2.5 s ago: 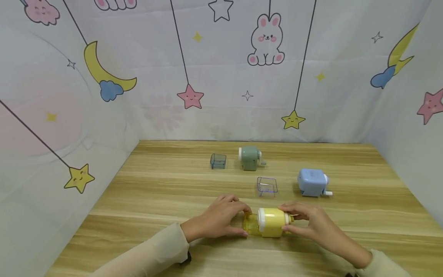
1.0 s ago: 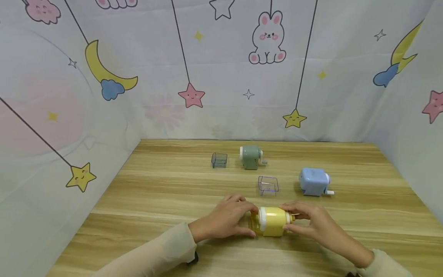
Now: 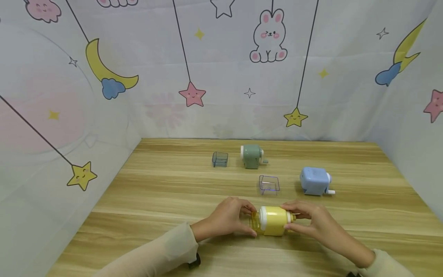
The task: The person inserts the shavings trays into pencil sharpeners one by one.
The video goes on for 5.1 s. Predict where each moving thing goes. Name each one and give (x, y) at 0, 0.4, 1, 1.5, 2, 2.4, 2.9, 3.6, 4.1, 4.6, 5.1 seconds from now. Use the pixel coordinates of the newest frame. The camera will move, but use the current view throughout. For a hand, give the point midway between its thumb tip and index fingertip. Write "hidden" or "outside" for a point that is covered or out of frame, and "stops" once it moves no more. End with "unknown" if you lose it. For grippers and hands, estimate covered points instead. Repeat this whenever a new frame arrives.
left hand: (252, 222) (252, 222) (253, 222) (253, 222) (254, 222) (254, 222) (255, 223) (258, 223) (260, 224) (260, 222) (248, 205)

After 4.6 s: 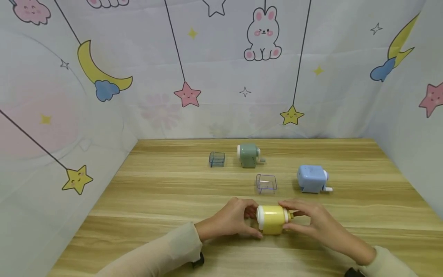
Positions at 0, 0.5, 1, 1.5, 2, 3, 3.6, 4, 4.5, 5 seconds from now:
clear purple shavings tray: (267, 183) (267, 183) (267, 183) (267, 183) (267, 184) (272, 183) (277, 183) (281, 183) (283, 183) (286, 182)
left hand: (257, 222) (245, 205) (250, 180) (255, 180) (256, 181) (261, 181) (266, 181) (269, 181) (272, 180) (275, 180)
right hand: (278, 214) (306, 205) (322, 180) (310, 173) stops

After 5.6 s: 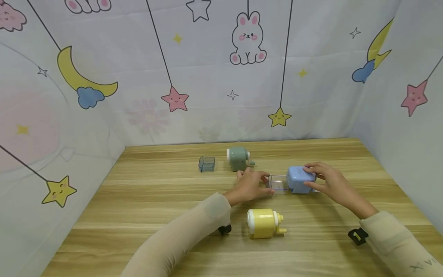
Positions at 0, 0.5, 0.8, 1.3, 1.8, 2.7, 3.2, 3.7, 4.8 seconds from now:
left hand: (268, 182) (271, 182) (272, 182) (274, 181) (275, 181) (277, 181) stops

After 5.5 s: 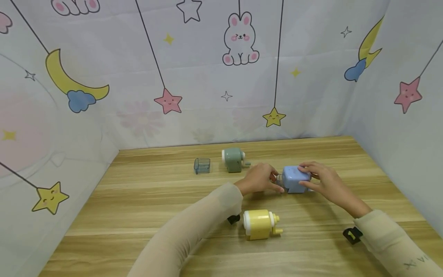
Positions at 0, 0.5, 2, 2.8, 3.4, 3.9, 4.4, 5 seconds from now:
left hand: (276, 182) (277, 182) (281, 182) (282, 183) (280, 183) (268, 181) (247, 180) (229, 177)
right hand: (293, 175) (293, 175) (294, 175) (294, 175) (294, 175) (291, 176) (278, 170) (257, 163)

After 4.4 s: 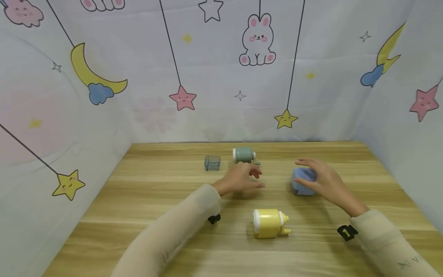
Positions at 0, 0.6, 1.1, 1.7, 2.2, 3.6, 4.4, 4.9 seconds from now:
left hand: (258, 179) (240, 176) (218, 165) (205, 160) (205, 159) (206, 161) stops
right hand: (290, 171) (269, 163) (258, 158) (255, 154) (249, 153) (243, 153) stops

